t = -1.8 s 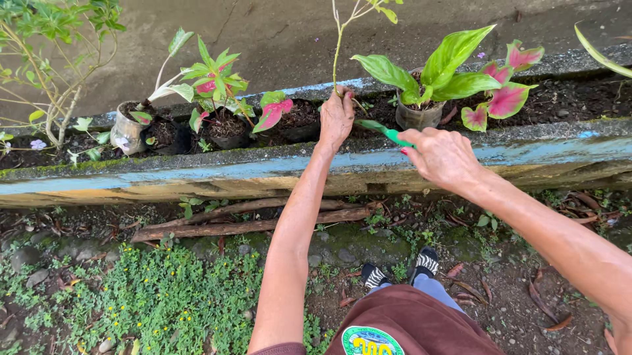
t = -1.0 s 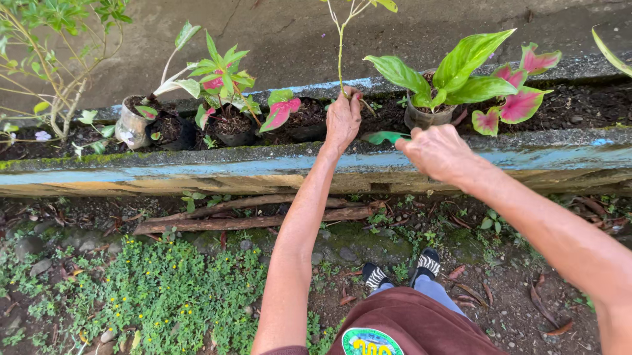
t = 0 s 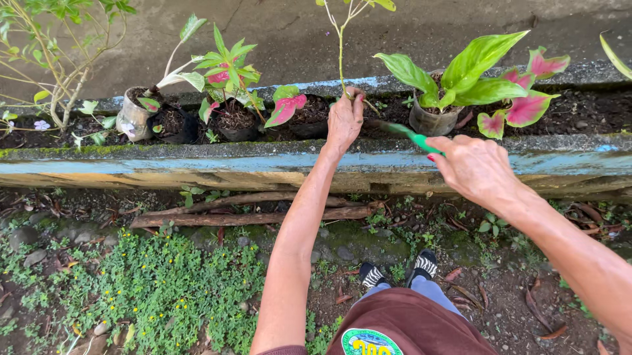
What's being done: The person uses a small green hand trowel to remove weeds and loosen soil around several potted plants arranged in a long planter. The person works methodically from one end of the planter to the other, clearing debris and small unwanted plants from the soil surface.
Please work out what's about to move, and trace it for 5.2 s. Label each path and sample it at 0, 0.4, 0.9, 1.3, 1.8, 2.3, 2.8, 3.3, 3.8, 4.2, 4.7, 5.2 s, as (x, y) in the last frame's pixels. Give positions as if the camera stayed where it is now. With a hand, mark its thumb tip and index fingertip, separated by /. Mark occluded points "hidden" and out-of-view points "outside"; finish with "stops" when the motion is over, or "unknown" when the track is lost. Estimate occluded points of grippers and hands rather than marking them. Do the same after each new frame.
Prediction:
green hand trowel: (411, 135) (406, 115) (389, 108) (394, 110) (397, 114) (424, 138) (407, 117) (414, 126) (411, 119) (419, 126) (422, 136) (411, 141)
periwinkle plant with pink flower: (342, 30) (341, 29) (348, 55) (363, 96) (414, 191) (414, 191) (297, 102) (363, 74) (370, 58) (360, 61) (363, 59) (385, 105)
left hand: (358, 96)/(360, 96) (363, 103)/(362, 102) (378, 118)/(342, 100) (381, 128)/(354, 105) (342, 122)/(346, 105) (393, 148)/(382, 120) (373, 119)/(369, 118) (377, 115)/(371, 113) (378, 115)/(366, 113) (382, 117)/(360, 116) (384, 120)/(359, 113) (378, 127)/(354, 118)
right hand: (434, 159)/(432, 142) (418, 136)/(418, 122) (408, 133)/(405, 119) (408, 125)/(409, 123) (427, 148)/(410, 119) (451, 169)/(436, 147) (406, 145)/(419, 140) (427, 139)/(426, 126) (425, 127)/(425, 116) (433, 139)/(432, 121) (467, 155)/(442, 142) (442, 155)/(426, 143)

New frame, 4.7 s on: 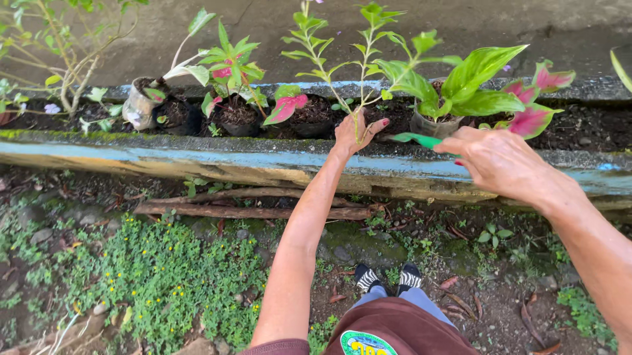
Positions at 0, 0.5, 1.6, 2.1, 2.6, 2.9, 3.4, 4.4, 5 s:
green hand trowel: (421, 140) (410, 144) (373, 102) (362, 108) (356, 106) (373, 91) (361, 99) (358, 110) (369, 79)
periwinkle plant with pink flower: (361, 61) (384, 109) (400, 189) stops
left hand: (387, 123)/(362, 113) (380, 129)/(357, 118) (315, 124)/(299, 106) (347, 129)/(326, 97) (343, 132)/(326, 99) (332, 124)/(315, 103) (326, 123)/(318, 106) (322, 129)/(326, 126) (324, 121)/(316, 112)
right hand: (465, 161)/(441, 147) (440, 160)/(426, 148) (398, 115)/(395, 93) (381, 116)/(377, 100) (373, 117)/(369, 102) (398, 100)/(393, 85) (381, 109)/(375, 94) (383, 118)/(372, 103) (394, 86)/(384, 70)

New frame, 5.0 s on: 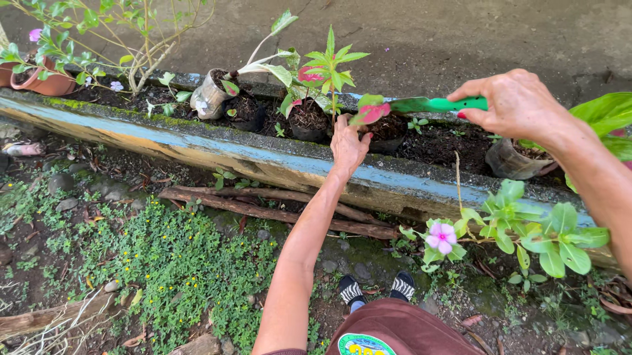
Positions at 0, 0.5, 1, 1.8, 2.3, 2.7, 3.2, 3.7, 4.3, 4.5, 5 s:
green hand trowel: (434, 106) (428, 111) (417, 118) (421, 121) (428, 101) (404, 100) (386, 105) (406, 102) (418, 104) (413, 115) (414, 90)
left hand: (370, 136)/(364, 126) (371, 130)/(367, 120) (368, 131)/(365, 120) (367, 143)/(367, 122) (369, 129)/(357, 128) (365, 132)/(361, 135) (362, 132)/(357, 127) (362, 131)/(357, 128) (369, 136)/(359, 128) (369, 135)/(358, 125) (330, 133)/(326, 129)
right hand: (460, 116)/(451, 98) (457, 125)/(443, 108) (439, 128)/(433, 112) (463, 136)/(442, 124) (472, 114)/(455, 96) (458, 98)/(428, 89) (437, 94)/(407, 96) (442, 107)/(421, 94) (447, 114)/(437, 97) (434, 124)/(423, 106) (446, 97)/(437, 77)

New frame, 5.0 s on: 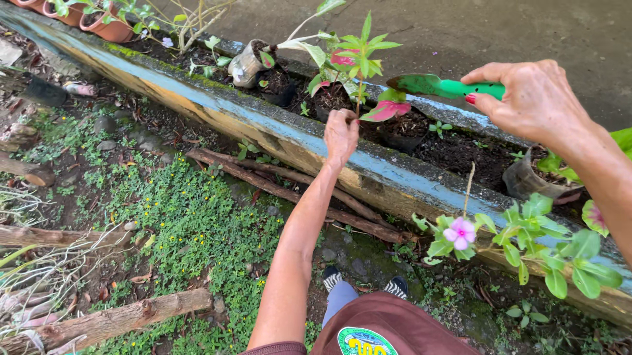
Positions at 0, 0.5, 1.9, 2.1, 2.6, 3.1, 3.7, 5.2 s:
green hand trowel: (440, 88) (377, 102) (368, 135) (359, 139) (360, 146) (369, 145) (387, 130) (373, 127)
left hand: (355, 121)/(351, 116) (331, 109)/(325, 104) (367, 113)/(366, 96) (373, 114)/(373, 97) (376, 108)/(379, 102) (376, 109)/(376, 103) stops
right hand: (470, 101)/(467, 80) (397, 119)/(390, 98) (381, 147)/(382, 144) (370, 160)/(373, 155) (372, 179)/(371, 157) (383, 171)/(379, 154) (392, 151)/(400, 141) (377, 152)/(384, 156)

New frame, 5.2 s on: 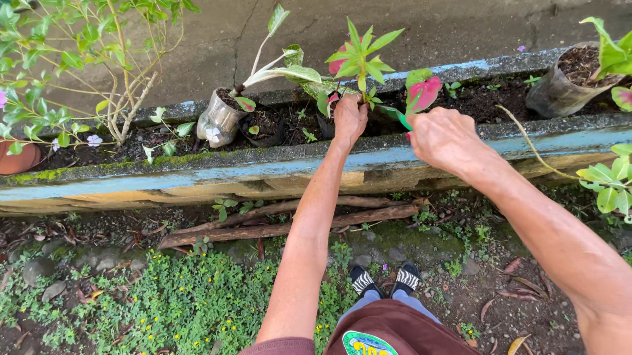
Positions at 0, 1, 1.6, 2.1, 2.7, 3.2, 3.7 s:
green hand trowel: (399, 116) (409, 131) (407, 129) (406, 128) (390, 135) (405, 133) (408, 132)
left hand: (366, 106)/(364, 101) (357, 105)/(358, 99) (329, 117)/(312, 112) (312, 119)/(316, 123) (308, 120)/(314, 127) (323, 119)/(317, 124) (367, 123)/(364, 122)
right hand: (419, 137)/(423, 138) (434, 148)/(423, 131) (432, 143)/(420, 127) (432, 143)/(422, 128) (410, 147)/(400, 133) (430, 148)/(423, 130) (427, 150)/(420, 136)

